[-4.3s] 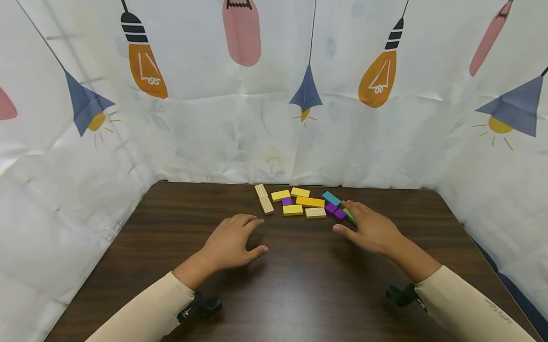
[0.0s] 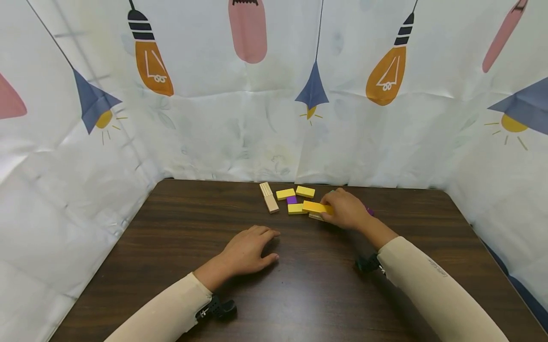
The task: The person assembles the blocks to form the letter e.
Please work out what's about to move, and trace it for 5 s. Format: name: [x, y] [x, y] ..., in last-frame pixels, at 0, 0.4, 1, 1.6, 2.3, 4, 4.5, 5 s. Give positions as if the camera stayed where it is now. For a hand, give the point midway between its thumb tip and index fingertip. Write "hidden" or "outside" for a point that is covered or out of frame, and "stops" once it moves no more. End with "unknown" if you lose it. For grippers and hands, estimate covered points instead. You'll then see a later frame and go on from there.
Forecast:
long orange-yellow block: hidden [316, 220] [314, 233] [311, 246] [310, 251] stops
left hand: [266, 247] [267, 247] [271, 247] [277, 249] [282, 253] stops

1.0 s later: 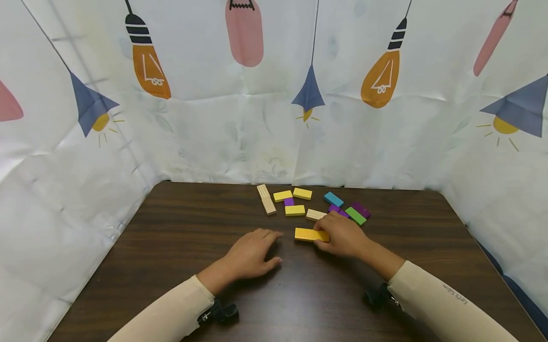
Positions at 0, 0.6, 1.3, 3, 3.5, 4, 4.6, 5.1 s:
long orange-yellow block: [311, 235] [308, 247] [307, 252] stops
short natural wood block: [316, 215] [316, 215] [316, 215] hidden hidden hidden [336, 242] [337, 249]
left hand: [269, 249] [274, 251] [280, 255] stops
right hand: [304, 240] [300, 253] [299, 257] unknown

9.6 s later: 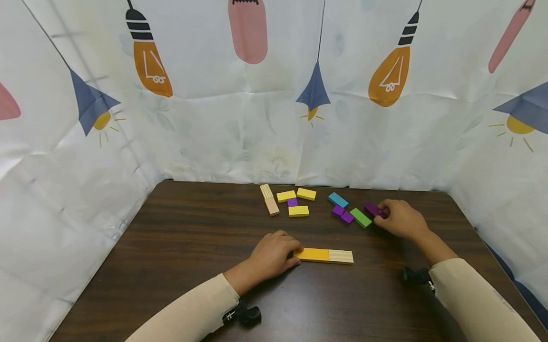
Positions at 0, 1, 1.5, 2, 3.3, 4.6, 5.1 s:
dark purple rectangular block: [374, 211] [357, 227] [349, 234] [345, 236] [345, 241] stops
right hand: [367, 215] [349, 235] [342, 241] [339, 242] [342, 235] unknown

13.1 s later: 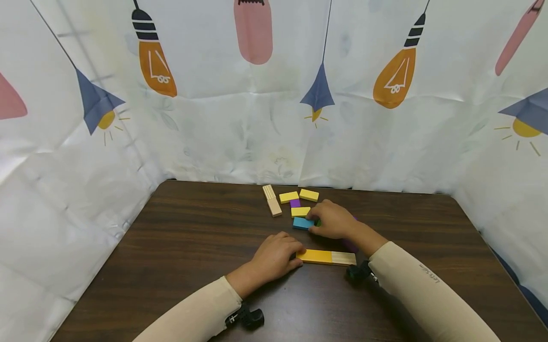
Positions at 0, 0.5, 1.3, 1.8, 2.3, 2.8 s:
right hand: [296, 226] [298, 224] [308, 223] [318, 227] [327, 254] [322, 265]

